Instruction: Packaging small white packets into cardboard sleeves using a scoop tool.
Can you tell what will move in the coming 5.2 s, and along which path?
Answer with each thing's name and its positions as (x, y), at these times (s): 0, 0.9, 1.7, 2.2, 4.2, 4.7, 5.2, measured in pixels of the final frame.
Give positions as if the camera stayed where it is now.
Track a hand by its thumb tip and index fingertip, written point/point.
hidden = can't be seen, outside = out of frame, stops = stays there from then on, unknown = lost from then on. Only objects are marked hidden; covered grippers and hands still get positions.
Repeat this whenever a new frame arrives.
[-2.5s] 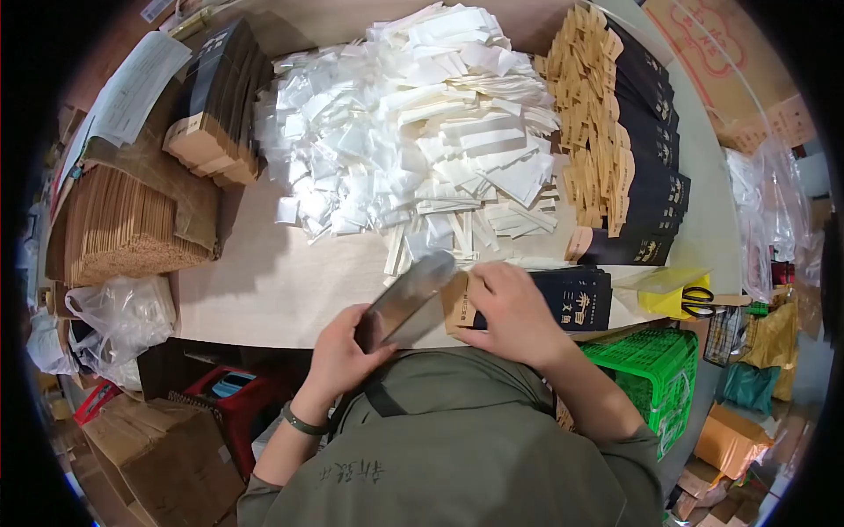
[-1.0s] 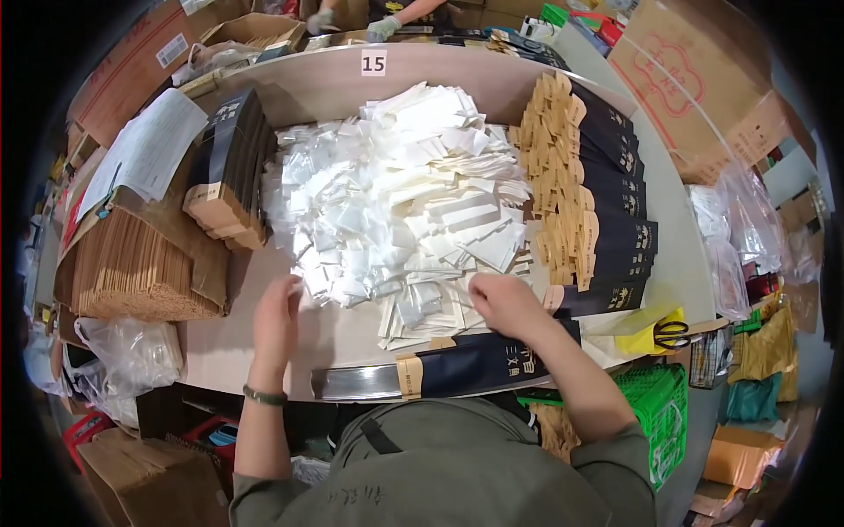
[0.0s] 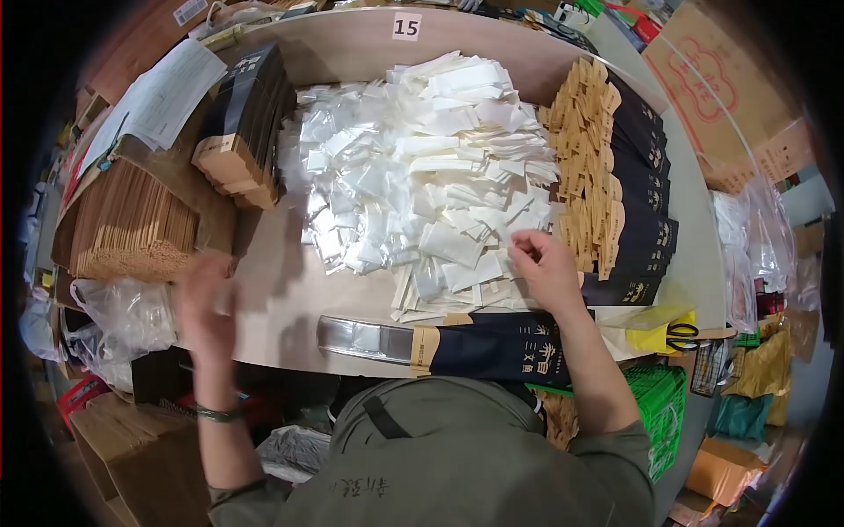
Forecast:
metal scoop: (373, 340) (373, 340) (373, 340) (387, 357) (377, 343) stops
navy sleeve with tan flap: (494, 352) (509, 346) (508, 348) (517, 343) hidden hidden hidden
wooden chopsticks: hidden (105, 243) (396, 338) hidden hidden hidden hidden
small clear packet: hidden hidden hidden hidden (325, 248) (359, 333) hidden
white folded napkin: hidden (368, 337) (393, 330) hidden hidden hidden hidden
white folded napkin: hidden hidden (468, 274) (468, 274) (468, 274) (461, 269) (372, 344)
left hand: (227, 289)/(223, 265) (122, 304)/(121, 295) (382, 342)/(380, 332) (374, 370)/(370, 330) (324, 256)/(324, 239) (346, 322)/(349, 317) (142, 203)/(138, 191)
right hand: (508, 253)/(506, 247) (386, 347)/(399, 339) (429, 372)/(432, 348) (432, 375)/(425, 366) (520, 272)/(522, 271) (491, 281)/(490, 276) (395, 352)/(389, 338)

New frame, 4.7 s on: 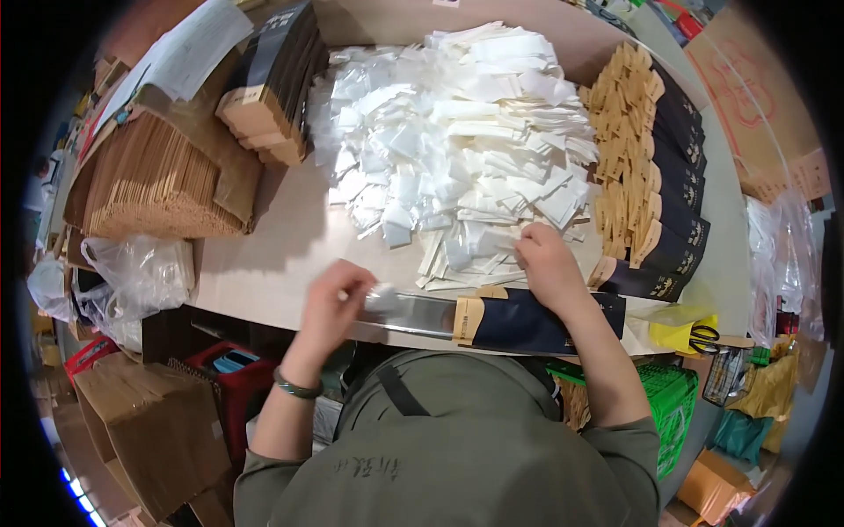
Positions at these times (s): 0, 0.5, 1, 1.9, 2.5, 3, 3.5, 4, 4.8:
metal scoop: (411, 314) (411, 314) (411, 314) (411, 314) (476, 304) (431, 296) (429, 334) (330, 330) (381, 317)
navy sleeve with tan flap: (527, 324) (527, 324) (552, 323) (541, 337) (667, 279) (667, 279) (667, 279) (667, 279) hidden
navy sleeve with tan flap: hidden hidden hidden (552, 310) (552, 310) (562, 315) (557, 313) (493, 293) (503, 319)
white folded napkin: (491, 240) (392, 311) (404, 314) (414, 289) hidden hidden hidden hidden hidden
left hand: (366, 286)/(370, 281) (158, 157)/(156, 145) (129, 179)/(126, 169) (414, 318)/(416, 296) (436, 359)/(436, 333) (387, 335)/(378, 301) (421, 350)/(435, 294) (407, 344)/(416, 281) (417, 256)/(409, 206)
right hand: (520, 255)/(520, 250) (416, 321)/(411, 305) (463, 335)/(469, 318) (441, 334)/(439, 313) (564, 314)/(573, 286) (463, 319)/(481, 314) (443, 340)/(453, 323) (466, 335)/(464, 308) (504, 174)/(500, 149)

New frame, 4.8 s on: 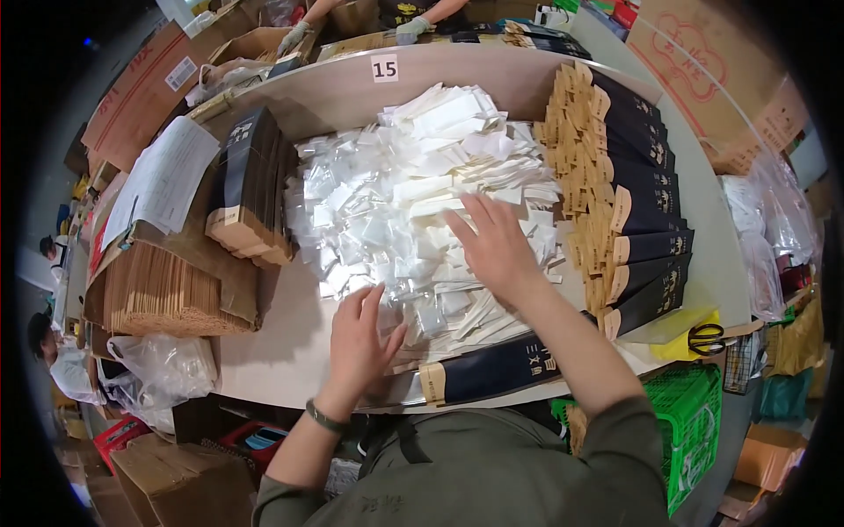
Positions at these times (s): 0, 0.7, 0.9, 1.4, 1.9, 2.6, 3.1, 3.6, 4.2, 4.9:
navy sleeve with tan flap: (494, 370) (494, 370) (494, 370) (494, 370) (494, 370) (494, 370) (494, 370) (518, 362) (534, 356) (526, 362)
wooden chopsticks: hidden hidden hidden hidden hidden hidden hidden (220, 332) (390, 383) hidden
white folded napkin: hidden hidden hidden hidden hidden hidden (364, 368) (392, 385) (389, 381) hidden
left hand: (405, 331)/(388, 288) (391, 301)/(400, 279) (394, 308)/(399, 287) (359, 262)/(359, 252) (315, 295)/(315, 300) (352, 369)/(346, 351) (176, 249)/(173, 245) (236, 362)/(239, 360) (357, 390)/(351, 387) (396, 397)/(383, 360)
right hand: (468, 239)/(458, 218) (443, 342)/(427, 330) (471, 344)/(464, 335) (443, 309)/(434, 300) (404, 312)/(405, 309) (440, 212)/(441, 213) (388, 364)/(397, 356) (401, 392)/(407, 386) (450, 401)/(450, 380) (435, 406)/(421, 391)

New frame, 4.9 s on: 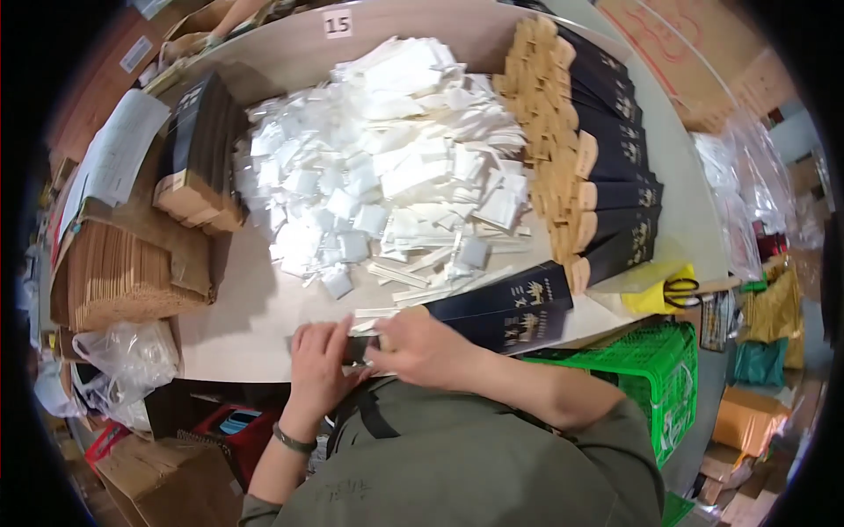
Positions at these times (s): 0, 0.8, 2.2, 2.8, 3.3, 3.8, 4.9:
metal scoop: (356, 349) (372, 319) (359, 348) (341, 343) stops
navy sleeve with tan flap: (494, 316) (616, 261) (616, 261) hidden hidden hidden hidden
navy sleeve with tan flap: hidden (498, 305) (474, 321) (474, 321) (474, 321) (474, 321) (483, 317)
wooden chopsticks: hidden hidden hidden hidden hidden (102, 249) (305, 304)
white folded napkin: hidden hidden hidden hidden (382, 272) (381, 272) (350, 344)
left hand: (359, 359)/(342, 318) (356, 360)/(337, 331) (343, 347)/(340, 337) (228, 299)/(220, 283) (124, 235)/(123, 229) (105, 275)/(103, 266) (297, 343)/(302, 349)
right hand: (400, 366)/(384, 350) (413, 339)/(430, 330) (432, 200)/(437, 195) (460, 142)/(468, 145) (377, 260)/(376, 267) (389, 255)/(385, 266) (367, 352)/(365, 341)

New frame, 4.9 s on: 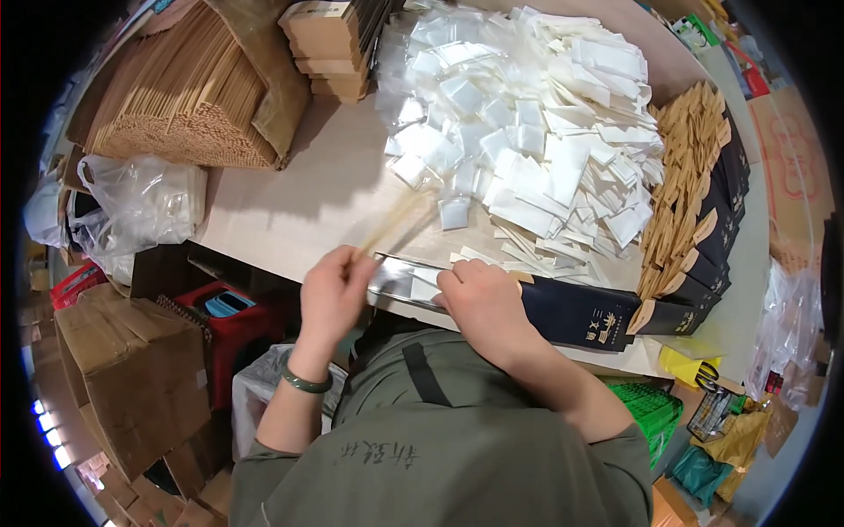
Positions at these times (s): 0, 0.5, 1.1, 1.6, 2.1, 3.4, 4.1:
metal scoop: (409, 281) (409, 281) (409, 281) (443, 257) (460, 256) hidden (420, 290)
navy sleeve with tan flap: (561, 314) (573, 315) (566, 320) (680, 299) (672, 316) stops
navy sleeve with tan flap: hidden hidden hidden (566, 311) (596, 312) (557, 313) (557, 313)
wooden chopsticks: (392, 221) (415, 286) (444, 275) hidden hidden hidden hidden
left hand: (365, 261)/(363, 268) (349, 281)/(352, 279) (430, 269)/(431, 256) (397, 296)/(394, 269) (430, 317)/(425, 283) (553, 259)/(564, 249) (530, 238)/(546, 232)
right hand: (440, 300)/(445, 289) (488, 325)/(506, 303) (480, 321)/(493, 297) (588, 274)/(596, 274) (493, 315)/(517, 303) (595, 259)/(601, 241) (590, 241)/(591, 236)

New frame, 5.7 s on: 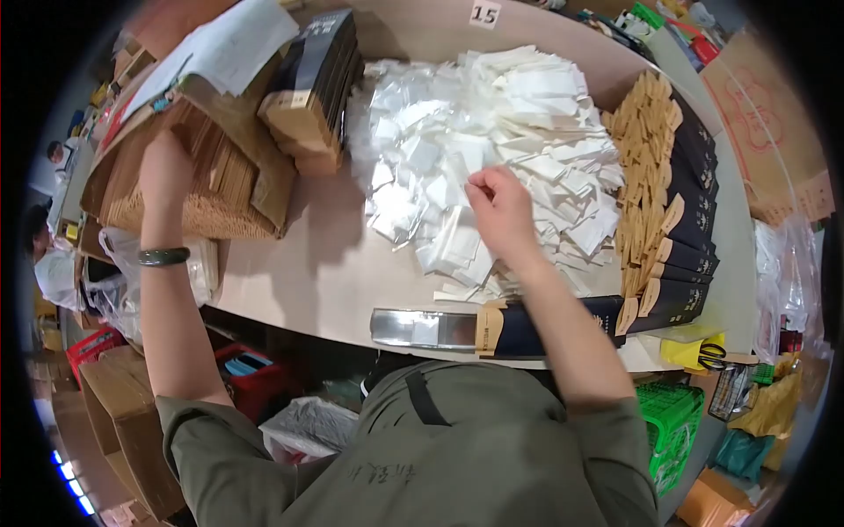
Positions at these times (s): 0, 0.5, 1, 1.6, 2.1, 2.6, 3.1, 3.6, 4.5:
metal scoop: (426, 329) (426, 329) (426, 329) (426, 329) (463, 298) (438, 309) (436, 324) (424, 321) (424, 321)
navy sleeve with tan flap: (530, 329) (530, 329) (559, 326) (562, 334) (677, 302) (670, 308) (670, 308) hidden hidden
wooden chopsticks: hidden (303, 282) (412, 325) hidden hidden hidden hidden hidden hidden
small clear packet: hidden hidden hidden hidden hidden hidden hidden (385, 219) (427, 316)
white folded napkin: (472, 165) (414, 330) (412, 330) hidden hidden hidden hidden hidden hidden
left hand: (183, 138)/(182, 134) (306, 310)/(312, 308) (359, 326)/(354, 325) (467, 344)/(462, 308) (445, 362)/(442, 335) (407, 346)/(400, 310) (428, 320)/(431, 276) (389, 237)/(383, 226) (202, 155)/(202, 149)
right hand: (472, 190)/(476, 186) (436, 337)/(434, 330) (480, 356)/(491, 340) (477, 346)/(479, 324) (584, 324)/(596, 298) (476, 327)/(494, 327) (508, 277)/(512, 278) (552, 278)/(561, 274) (505, 250)/(500, 242)

